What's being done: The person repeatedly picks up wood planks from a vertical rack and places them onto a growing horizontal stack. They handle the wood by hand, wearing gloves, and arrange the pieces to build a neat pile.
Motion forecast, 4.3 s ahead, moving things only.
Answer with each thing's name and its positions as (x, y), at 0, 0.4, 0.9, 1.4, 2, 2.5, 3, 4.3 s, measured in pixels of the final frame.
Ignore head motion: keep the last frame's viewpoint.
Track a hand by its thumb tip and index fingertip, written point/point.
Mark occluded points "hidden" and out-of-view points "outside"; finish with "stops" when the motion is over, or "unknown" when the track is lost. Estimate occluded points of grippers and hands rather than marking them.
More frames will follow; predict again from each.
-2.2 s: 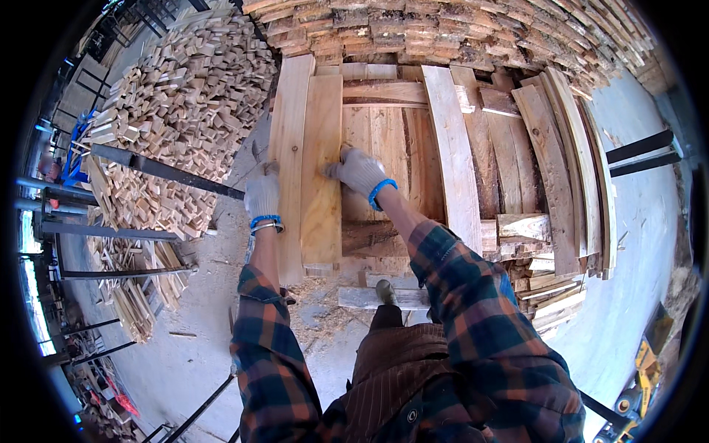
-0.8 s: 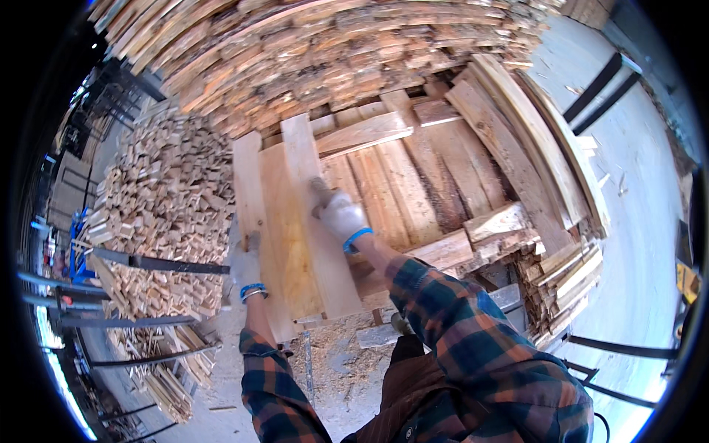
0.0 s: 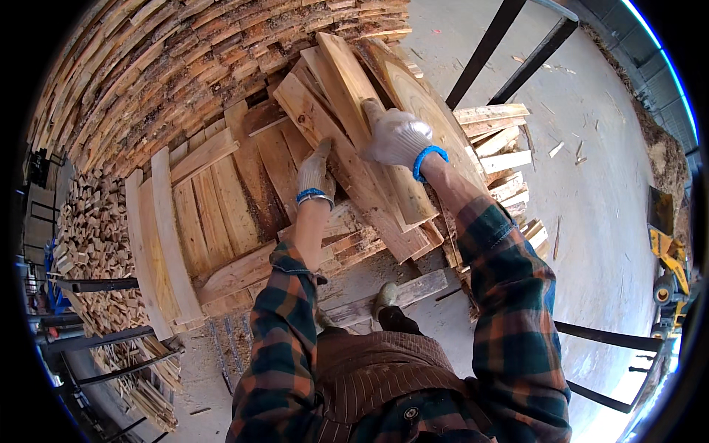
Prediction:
reddish bark-edged plank: (343, 166) (342, 160) (221, 229) (215, 220) (171, 257) (172, 251) (173, 253) (186, 168)
mottled tan plank: hidden hidden (247, 252) (188, 240) stops
smooth tan plank: hidden hidden (257, 200) (257, 200) (212, 224) (209, 229) stops
wide light plank: (374, 131) (369, 131) (302, 180) (308, 178) (247, 208) (232, 206) (257, 197) (249, 208)
left hand: (325, 140)/(327, 144) (331, 134)/(332, 135) (210, 199)/(204, 201) (220, 206)/(190, 196) (165, 249)/(166, 236) (168, 243)/(169, 236) (170, 247)/(164, 234) (162, 264)/(138, 269)
right hand: (372, 145)/(375, 114) (354, 145)/(365, 101) (290, 201)/(308, 147) (291, 177)/(305, 153) (235, 201)/(250, 184) (223, 224)/(238, 171) (258, 188)/(264, 164) (204, 161)/(187, 153)

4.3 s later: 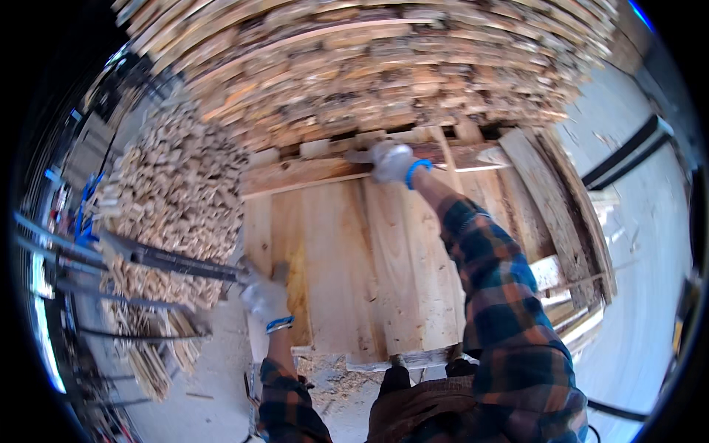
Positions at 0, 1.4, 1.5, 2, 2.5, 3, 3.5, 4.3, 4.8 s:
thin wood sliver: (606, 282) (606, 282) (606, 282) (606, 282) (409, 359) (541, 363) hidden hidden hidden
pale knotted plank: hidden (580, 225) (573, 222) (524, 214) (344, 329) (430, 341) (441, 331) stops
rough yellowish plank: hidden hidden hidden hidden hidden (588, 220) (532, 229) (569, 208) (562, 237)
dark bark-covered slab: (551, 210) (551, 210) (551, 210) (551, 210) (551, 210) (551, 210) (551, 210) (534, 226) (548, 234)
red-orange knotted plank: hidden hidden hidden hidden hidden hidden (567, 229) (588, 227) (557, 227)
brown knotted plank: hidden hidden hidden hidden hidden hidden (581, 221) (579, 207) (535, 218)
left hand: (277, 268)/(239, 263) (517, 297)/(497, 280) (521, 300)/(502, 282) (463, 360)/(446, 341) (379, 389)/(365, 373) (419, 309)/(396, 276) (504, 205)/(485, 202) (499, 217)/(490, 194) (455, 226)/(427, 204)
right hand: (377, 174)/(354, 156) (587, 224)/(583, 205) (582, 219)/(577, 203) (537, 256)/(539, 207) (350, 340)/(326, 316) (554, 351)/(555, 329) (590, 213)/(589, 197) (586, 210)/(582, 199) (543, 207)/(537, 207)

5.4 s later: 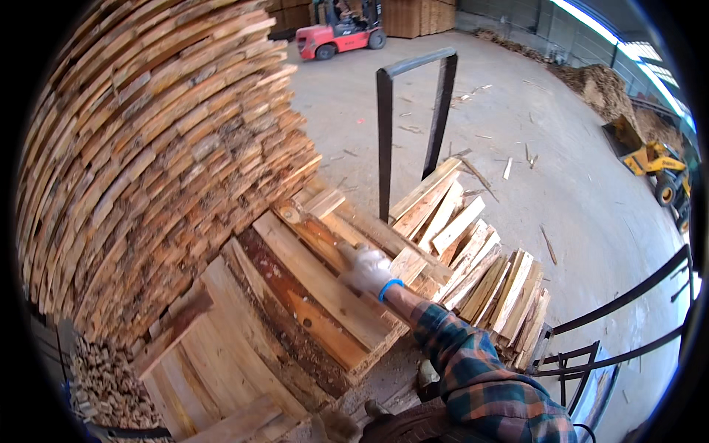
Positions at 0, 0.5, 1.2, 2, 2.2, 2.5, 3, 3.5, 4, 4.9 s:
bundle of planks: (504, 293) (504, 293) (504, 293) (504, 293) (512, 295) (506, 300) (502, 304) (494, 312) (487, 315) (478, 324)
pale arch-grained plank: hidden (516, 292) (516, 292) (516, 292) (509, 298) (506, 302) (504, 306) (499, 313) (490, 316) (478, 323)
left hand: (320, 371)/(307, 356) (329, 354)/(328, 343) (419, 361)/(410, 359) (451, 324)/(445, 328) (451, 310)/(453, 317) (436, 311)/(437, 316) (438, 308)/(441, 312) (428, 328)/(431, 334) (431, 325)/(435, 329) (440, 314)/(445, 319)
right hand: (342, 278)/(343, 247) (335, 254)/(333, 239) (497, 373)/(493, 377) (515, 348)/(503, 344) (509, 341)/(497, 338) (504, 338)/(493, 340) (504, 335)/(492, 339) (490, 357)/(484, 360) (481, 361)/(476, 363) (472, 380)/(467, 381)

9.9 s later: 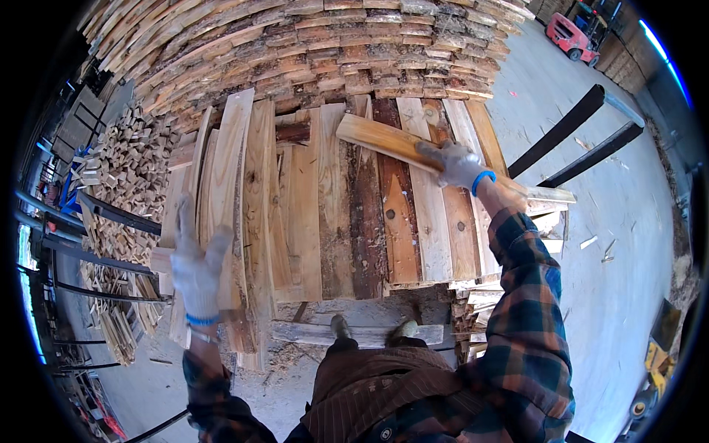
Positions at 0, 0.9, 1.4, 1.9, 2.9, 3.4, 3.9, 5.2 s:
bundle of planks: (230, 216) (223, 211) (223, 236) (220, 248) (228, 229) stops
bright orange plank: (427, 155) (389, 131) (400, 124) stops
thick dark-streaked slab: hidden hidden hidden (265, 230) (362, 216) (430, 259) stops
pale arch-grained plank: (227, 194) (219, 179) (222, 205) (231, 211) (226, 204) (226, 204) (226, 204) (213, 215)
left hand: (224, 244)/(190, 212) (237, 242)/(213, 199) (221, 219)/(198, 196) (186, 312)/(184, 302) (299, 333)/(292, 307) (344, 342)/(336, 330) (156, 283)/(147, 274) (187, 195)/(205, 199)
right hand: (434, 181)/(415, 144) (414, 140)/(395, 123) (246, 194)/(265, 158) (220, 198)/(248, 150) (386, 265)/(370, 189) (452, 269)/(422, 250) (379, 237)/(379, 189) (236, 202)/(264, 190)

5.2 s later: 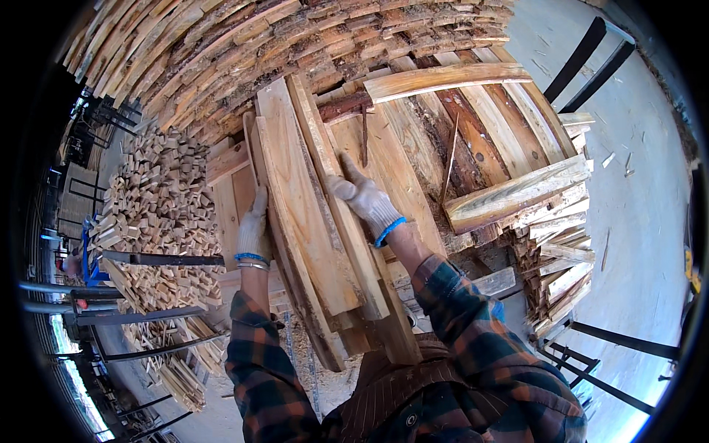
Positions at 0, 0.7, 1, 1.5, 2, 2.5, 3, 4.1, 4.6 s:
bundle of planks: (316, 216) (318, 208) (248, 115) (314, 75) (295, 54) (312, 199) (323, 206) (338, 199) (338, 199)
thick dark-streaked slab: (518, 194) (518, 194) (518, 194) (518, 194) (518, 194) (518, 194) (518, 194) (518, 194) (532, 277)
pale arch-grained plank: (302, 199) (302, 202) (214, 92) (309, 71) (283, 49) (306, 193) (322, 192) (534, 131) (515, 193)
left hand: (262, 186)/(277, 191) (228, 211)/(238, 192) (74, 120)/(105, 67) (261, 164)/(265, 143) (262, 153)/(271, 128) (246, 179)/(252, 186) (290, 184)/(264, 161) (504, 230)/(489, 173) (496, 316)/(499, 270)
right hand: (335, 174)/(351, 160) (350, 167)/(343, 152) outside (394, 116)/(380, 61) (405, 136)/(387, 92) (323, 155)/(347, 155) (333, 167)/(347, 139) (556, 143)/(546, 122) (540, 199)/(522, 161)

